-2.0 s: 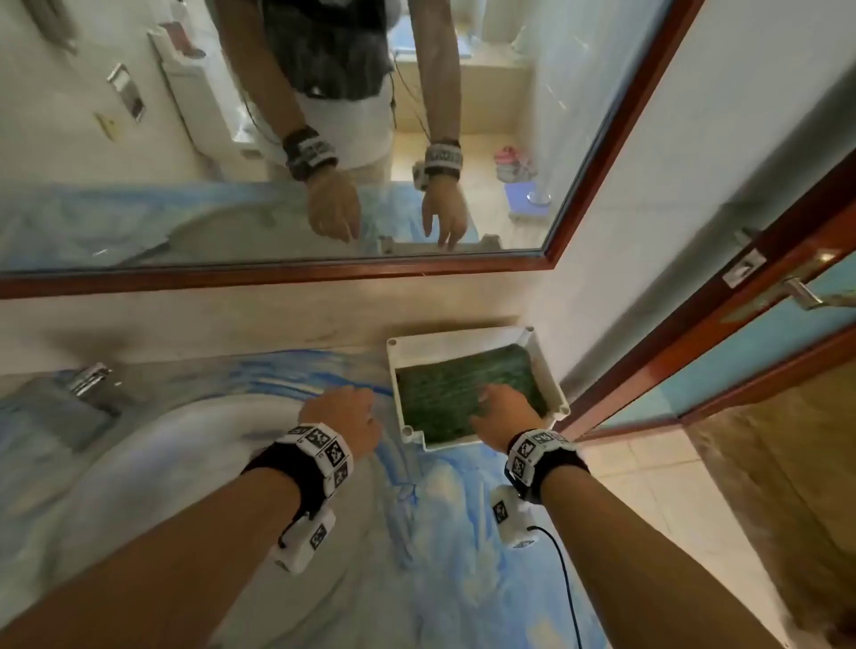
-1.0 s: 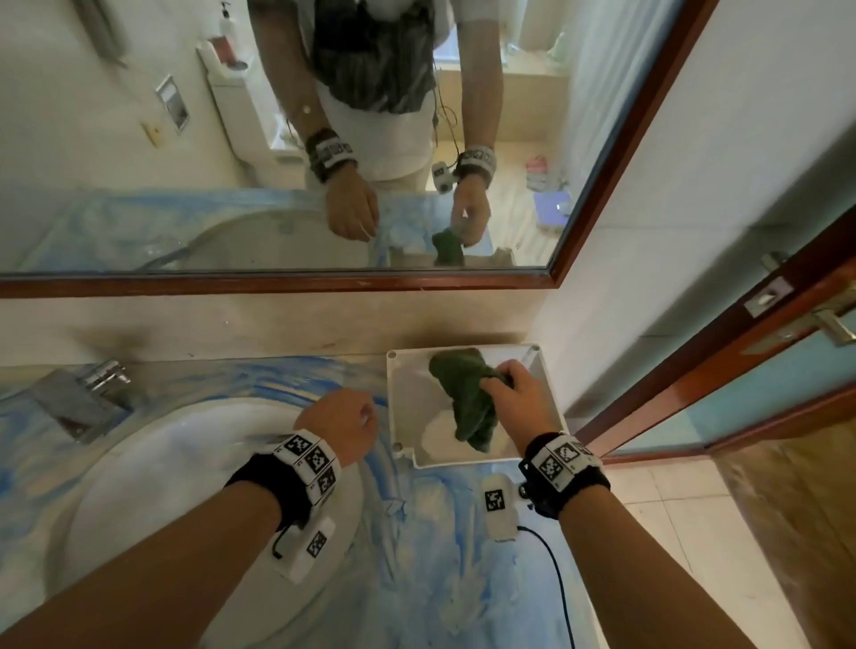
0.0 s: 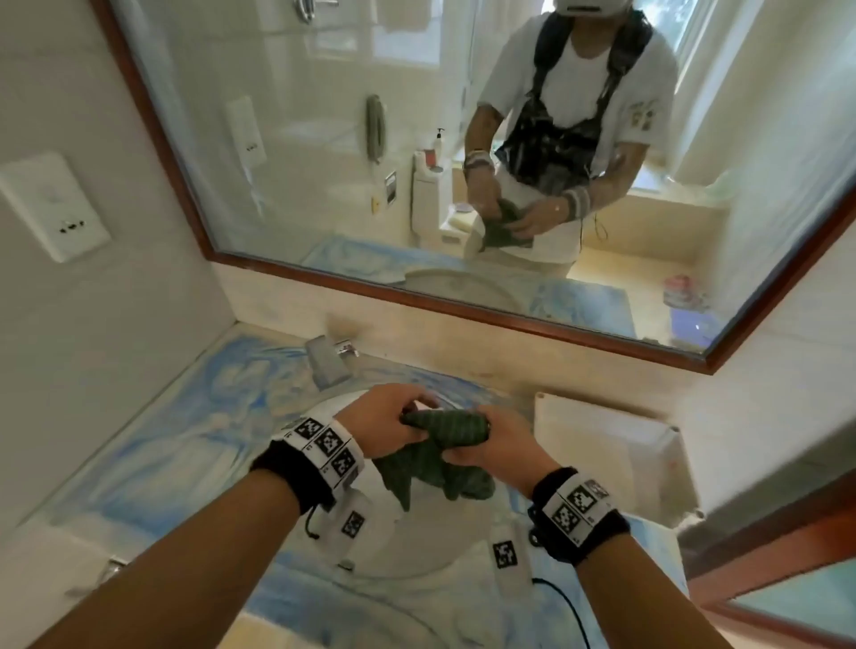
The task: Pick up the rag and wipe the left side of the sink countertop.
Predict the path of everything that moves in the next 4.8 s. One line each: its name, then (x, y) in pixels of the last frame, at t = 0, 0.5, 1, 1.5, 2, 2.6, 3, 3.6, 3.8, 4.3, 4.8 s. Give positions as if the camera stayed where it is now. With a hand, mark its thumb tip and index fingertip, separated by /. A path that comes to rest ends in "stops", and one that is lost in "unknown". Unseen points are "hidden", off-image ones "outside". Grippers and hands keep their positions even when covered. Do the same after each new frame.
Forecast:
dark green rag: (439, 455) (243, 481) (231, 469) (279, 390) (282, 388) (288, 379) (277, 396) (285, 380) (276, 394) (288, 367) (293, 361)
left hand: (425, 433)/(437, 415) (223, 444)/(225, 454) (215, 432)/(219, 434) (204, 426)/(211, 416) (206, 416)/(218, 391) (206, 433)/(218, 393) stops
right hand: (442, 457)/(453, 435) (261, 460)/(251, 448) (249, 447)/(244, 445) (285, 384)/(279, 379) (266, 408)/(274, 392) (265, 404)/(281, 382) (249, 427)/(268, 402) (260, 404)/(278, 384) (249, 424)/(266, 402) (263, 388)/(283, 372) (272, 381)/(290, 366)

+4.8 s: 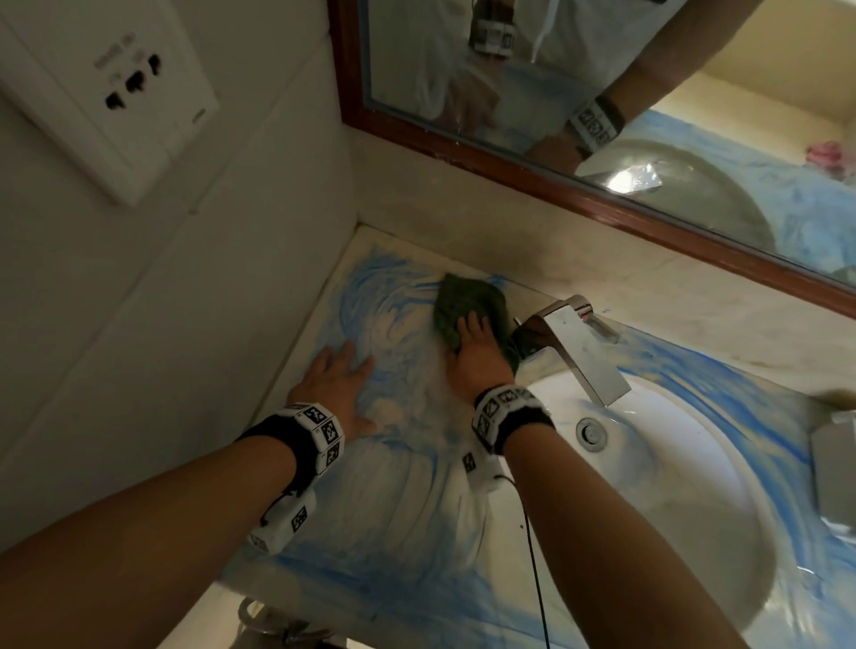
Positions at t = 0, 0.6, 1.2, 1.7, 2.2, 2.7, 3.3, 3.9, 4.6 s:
dark green rag: (472, 313) (466, 325) (437, 270) (485, 277) (435, 267) (475, 282) (476, 285) (411, 248) (433, 281)
right hand: (449, 346)/(463, 317) (442, 359)/(454, 326) (407, 291)/(419, 269) (454, 290)/(470, 273) (406, 299)/(417, 269) (439, 309)/(457, 285) (449, 319)/(457, 290) (387, 274)/(393, 249) (415, 318)/(417, 288)

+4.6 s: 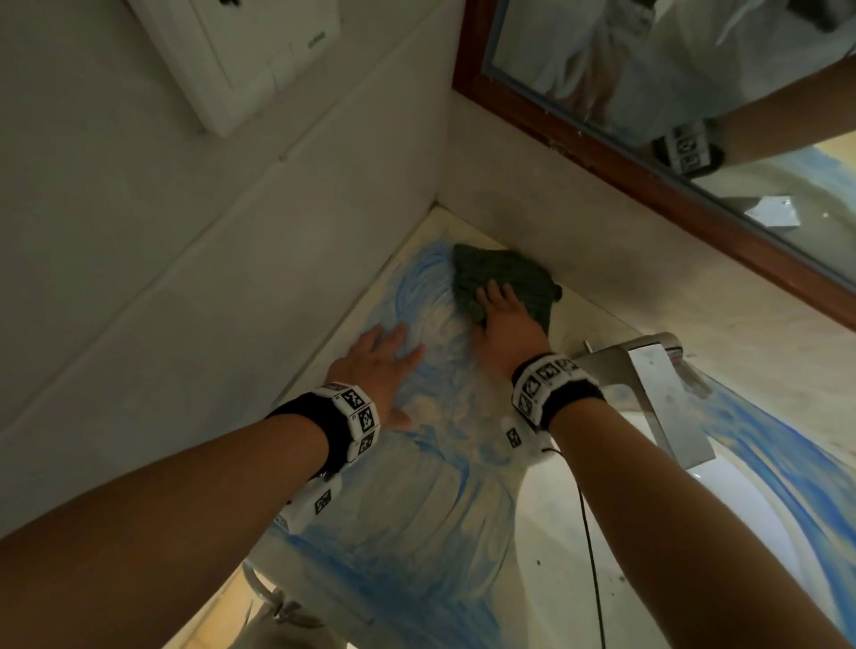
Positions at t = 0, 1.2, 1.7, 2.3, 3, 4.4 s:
dark green rag: (502, 284) (457, 227) (482, 290) (450, 250) (446, 232) (491, 254)
right hand: (474, 320)/(481, 287) (426, 251)/(438, 223) (461, 336)/(461, 298) (421, 288)/(426, 257) (410, 265)/(415, 237) (450, 274)/(456, 247)

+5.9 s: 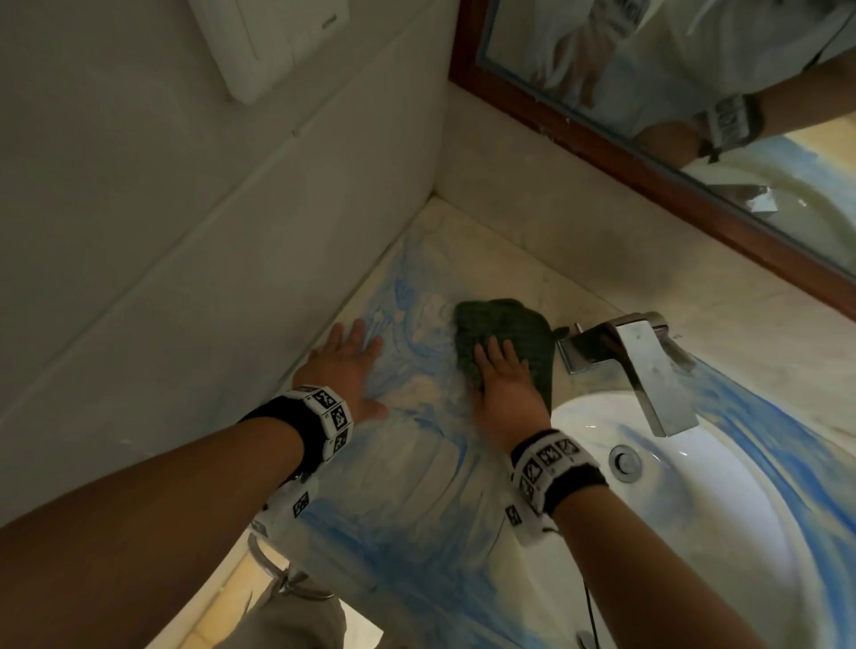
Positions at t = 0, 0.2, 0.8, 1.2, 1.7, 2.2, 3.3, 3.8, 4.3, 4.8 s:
dark green rag: (504, 341) (486, 282) (480, 331) (465, 292) (462, 280) (475, 330) (408, 260) (415, 257) (444, 282) (443, 274)
right hand: (476, 381)/(479, 343) (459, 319)/(462, 284) (455, 374)/(454, 334) (439, 333)/(442, 296) (437, 319)/(438, 283) (452, 379)/(451, 341) (391, 296)/(377, 274) (386, 289)/(385, 277) (423, 321)/(417, 293) (418, 313)/(413, 282)

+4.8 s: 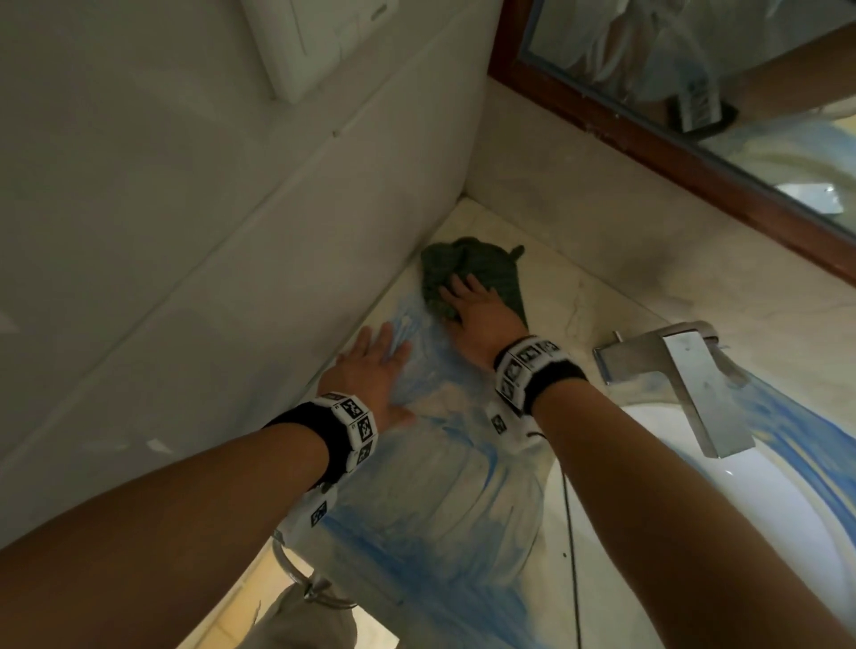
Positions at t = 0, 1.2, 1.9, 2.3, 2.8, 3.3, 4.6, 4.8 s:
dark green rag: (472, 277) (492, 301) (524, 319) (532, 393) (538, 368) (539, 373) (492, 420) (496, 360)
left hand: (414, 416)/(407, 339) (404, 416)/(397, 336) (408, 418)/(401, 339) (409, 417)/(402, 339) (421, 427)/(400, 354) (398, 499)/(369, 401) stops
right hand: (445, 317)/(440, 285) (462, 343)/(464, 305) (492, 360)/(494, 322) (499, 438)/(500, 394) (505, 412)/(507, 370) (512, 420)/(505, 376) (480, 480)/(463, 433) (482, 409)/(466, 371)

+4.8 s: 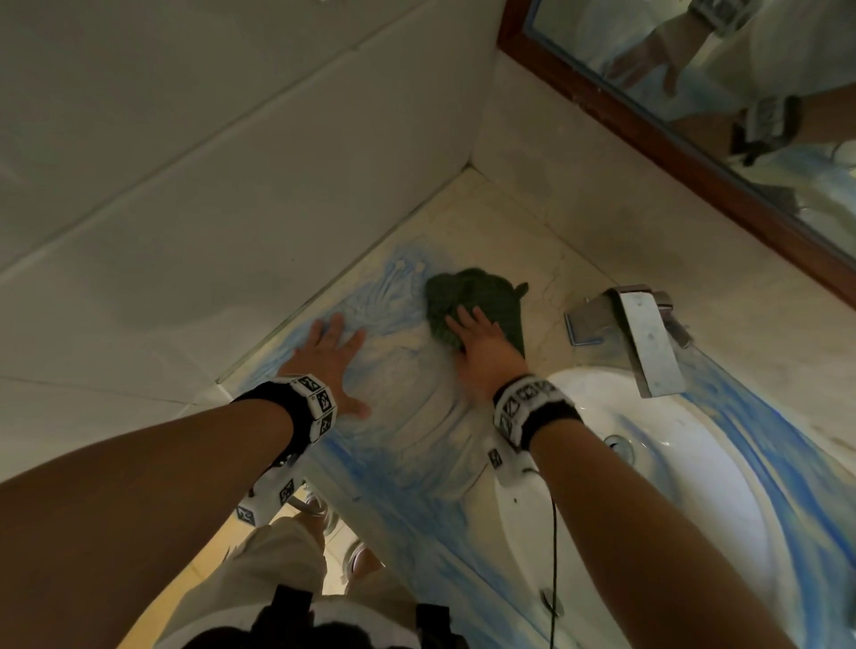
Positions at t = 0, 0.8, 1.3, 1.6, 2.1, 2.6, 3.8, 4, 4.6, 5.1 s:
dark green rag: (475, 306) (492, 303) (487, 344) (515, 273) (463, 304) (467, 258) (464, 255) (453, 231) (455, 248) (445, 293)
right hand: (456, 348)/(448, 315) (465, 338)/(464, 305) (455, 385)/(462, 350) (480, 300)/(485, 274) (432, 342)/(439, 306) (432, 291)/(440, 263) (431, 290)/(439, 262) (416, 261)/(428, 236) (421, 283)/(431, 255) (413, 332)/(420, 298)

